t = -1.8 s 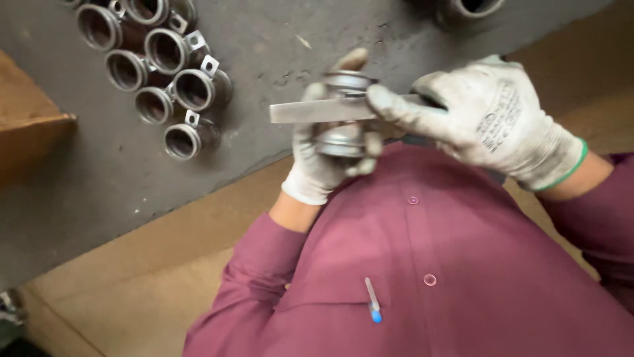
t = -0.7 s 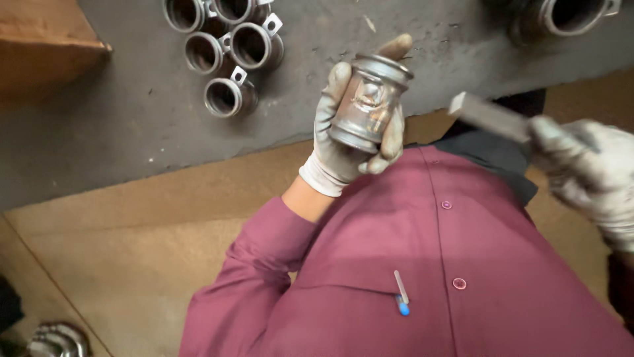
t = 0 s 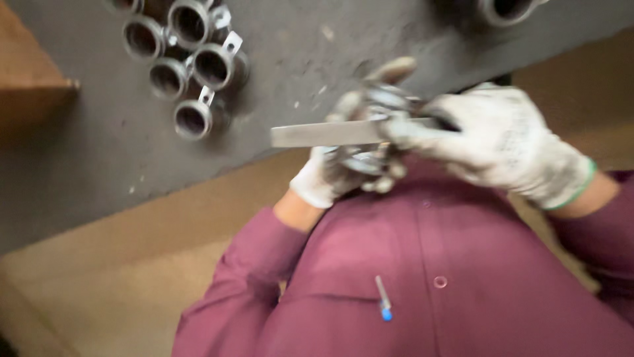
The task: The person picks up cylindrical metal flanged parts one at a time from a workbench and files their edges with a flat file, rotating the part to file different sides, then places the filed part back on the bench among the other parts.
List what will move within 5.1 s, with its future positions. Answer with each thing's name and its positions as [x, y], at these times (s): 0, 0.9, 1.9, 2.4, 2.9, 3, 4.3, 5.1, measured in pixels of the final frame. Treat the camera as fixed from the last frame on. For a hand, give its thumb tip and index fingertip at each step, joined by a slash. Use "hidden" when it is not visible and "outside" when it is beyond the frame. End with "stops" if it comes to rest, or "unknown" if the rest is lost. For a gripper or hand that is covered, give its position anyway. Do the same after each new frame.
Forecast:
flat metal file: [342, 133] [351, 152] [331, 127] [384, 98] [394, 177] [418, 191] [570, 165] [582, 159]
flanged metal cylinder with tab: [374, 129] [377, 121] [362, 110] [334, 122] [324, 175] [325, 184] [455, 170] [301, 23]
left hand: [339, 99]/[391, 68] [348, 88]/[378, 63] [338, 77]/[387, 52] [303, 83]/[357, 50] [307, 166]/[354, 105] [308, 174]/[354, 110] [452, 176]/[428, 150] unknown
right hand: [452, 142]/[412, 126] [444, 155]/[403, 130] [439, 151]/[392, 122] [451, 151]/[434, 110] [438, 207]/[426, 175] [450, 213]/[440, 179] [585, 200]/[580, 172] [585, 208]/[587, 176]

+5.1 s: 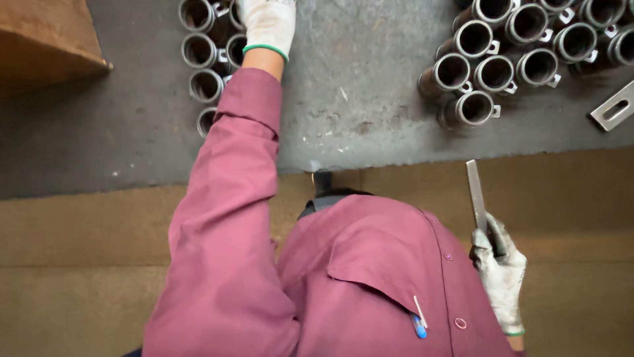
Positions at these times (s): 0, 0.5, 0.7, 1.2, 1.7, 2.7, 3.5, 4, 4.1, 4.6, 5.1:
flat metal file: [478, 203] [467, 222] [466, 264] [479, 235] [414, 170] [386, 143] [373, 146] [371, 133] [371, 131] [391, 142] [393, 138]
flanged metal cylinder with tab: [308, 51] outside outside outside hidden hidden hidden hidden hidden hidden hidden
flanged metal cylinder with tab: hidden hidden hidden [378, 79] [371, 125] [368, 136] [350, 130] [346, 130] [347, 131] [361, 136] [365, 137]
right hand: [478, 240]/[481, 217] [458, 258]/[469, 242] [450, 297]/[463, 285] [471, 269]/[480, 249] [432, 208]/[433, 179] [394, 166]/[395, 143] [381, 163]/[382, 139] [376, 166]/[377, 142] [375, 167]/[377, 142] [400, 175]/[403, 146] [407, 171]/[408, 143]

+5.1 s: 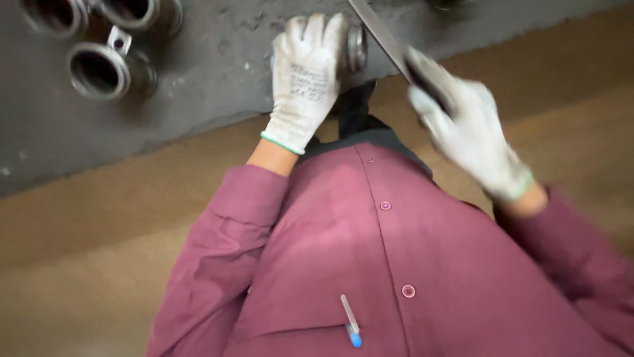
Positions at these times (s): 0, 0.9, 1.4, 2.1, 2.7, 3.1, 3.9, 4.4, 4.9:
flat metal file: [388, 45] [359, 30] [363, 40] [362, 68] [412, 82] [390, 129] [377, 131] [409, 119] [415, 119]
flanged metal cylinder with tab: [345, 50] [347, 74] [346, 63] [340, 71] [311, 77] [332, 93] [358, 117] [351, 117] [354, 110]
left hand: [331, 62]/[338, 15] [328, 76]/[333, 37] [324, 75]/[329, 31] [317, 92]/[319, 33] [311, 84]/[320, 53] [272, 55]/[341, 34] [312, 68]/[377, 70] [309, 67]/[380, 72] [315, 60]/[383, 67]
right hand: [411, 89]/[409, 48] [387, 85]/[384, 46] [385, 80]/[380, 45] [386, 105]/[378, 68] [428, 127]/[429, 90] [424, 156]/[420, 119] [436, 143]/[412, 114] [446, 131]/[434, 100] [447, 119]/[443, 86]

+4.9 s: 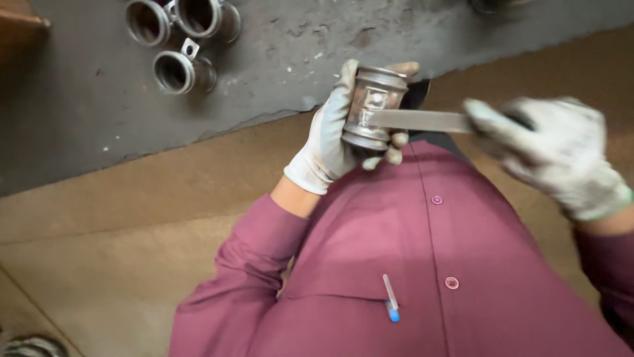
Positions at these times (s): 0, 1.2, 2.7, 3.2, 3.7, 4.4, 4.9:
flat metal file: [436, 121] [395, 82] [438, 13] [443, 10] outside [414, 50] [386, 23]
flanged metal cylinder with tab: [373, 109] [359, 107] outside outside outside hidden hidden
flanged metal cylinder with tab: hidden hidden hidden hidden outside [357, 24] [364, 26]
left hand: [341, 63]/[409, 71] [319, 65]/[396, 57] outside unknown
right hand: [473, 123]/[462, 89] [448, 126]/[444, 84] [455, 46]/[466, 16] [463, 42]/[464, 26] [470, 36]/[479, 52] [449, 93]/[440, 57] [415, 54]/[400, 17]

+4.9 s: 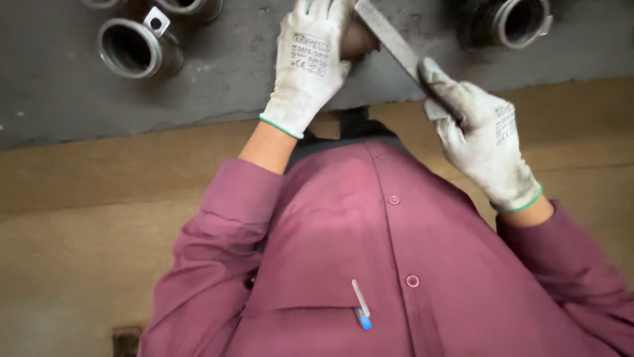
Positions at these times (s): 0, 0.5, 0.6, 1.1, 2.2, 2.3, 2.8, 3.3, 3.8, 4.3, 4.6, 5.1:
flat metal file: [399, 50] [383, 46] [374, 23] [409, 51] [411, 98] [421, 115] [447, 93] [453, 92] [415, 150] [454, 100] [448, 125] [436, 145]
flanged metal cylinder with tab: [357, 35] [345, 41] [341, 44] [324, 39] [318, 131] [326, 120] [345, 131] [348, 132] [339, 128] [350, 112] [360, 119] [359, 99]
left hand: [343, 64]/[343, 6] [334, 72]/[336, 9] [330, 74]/[335, 11] [318, 66]/[333, 5] [328, 159]/[362, 122] [329, 153]/[364, 120] [349, 152]/[384, 131] [360, 165]/[387, 134] [341, 160]/[376, 127] [365, 166]/[366, 104] [375, 160]/[366, 89] [332, 99]/[366, 100]
right hand: [422, 88]/[416, 47] [406, 90]/[401, 50] [391, 63]/[387, 22] [418, 106]/[421, 77] [427, 131]/[435, 100] [436, 134]/[444, 107] [453, 132]/[466, 98] [465, 133]/[478, 102] [439, 164]/[447, 135] [464, 139]/[480, 114] [462, 152]/[477, 126] [446, 167]/[457, 138]

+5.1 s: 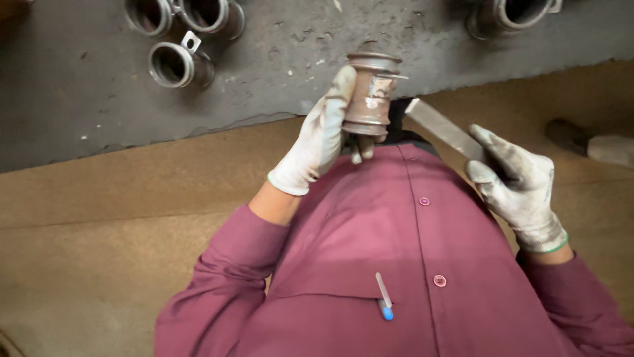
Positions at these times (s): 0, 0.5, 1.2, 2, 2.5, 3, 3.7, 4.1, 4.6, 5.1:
flat metal file: [456, 137] [462, 112] [454, 35] [463, 6] [454, 13] [501, 61] [478, 95] [406, 63] [428, 63] [475, 66]
flanged metal cylinder with tab: [371, 94] [391, 95] [410, 54] [389, 38] outside outside hidden hidden hidden hidden
flanged metal cylinder with tab: hidden hidden outside outside outside outside [384, 52] [387, 57] [387, 60] [397, 56]
left hand: [334, 88]/[376, 93] [367, 104]/[372, 92] [401, 73]/[402, 3] [381, 66]/[387, 43] unknown
right hand: [468, 159]/[478, 127] [473, 135]/[472, 109] [457, 79]/[439, 90] [464, 50]/[450, 60] [459, 57]/[449, 62] [482, 98]/[468, 102] [476, 135]/[488, 108] [429, 110]/[431, 72] [426, 101]/[425, 66] [489, 116]/[495, 78]

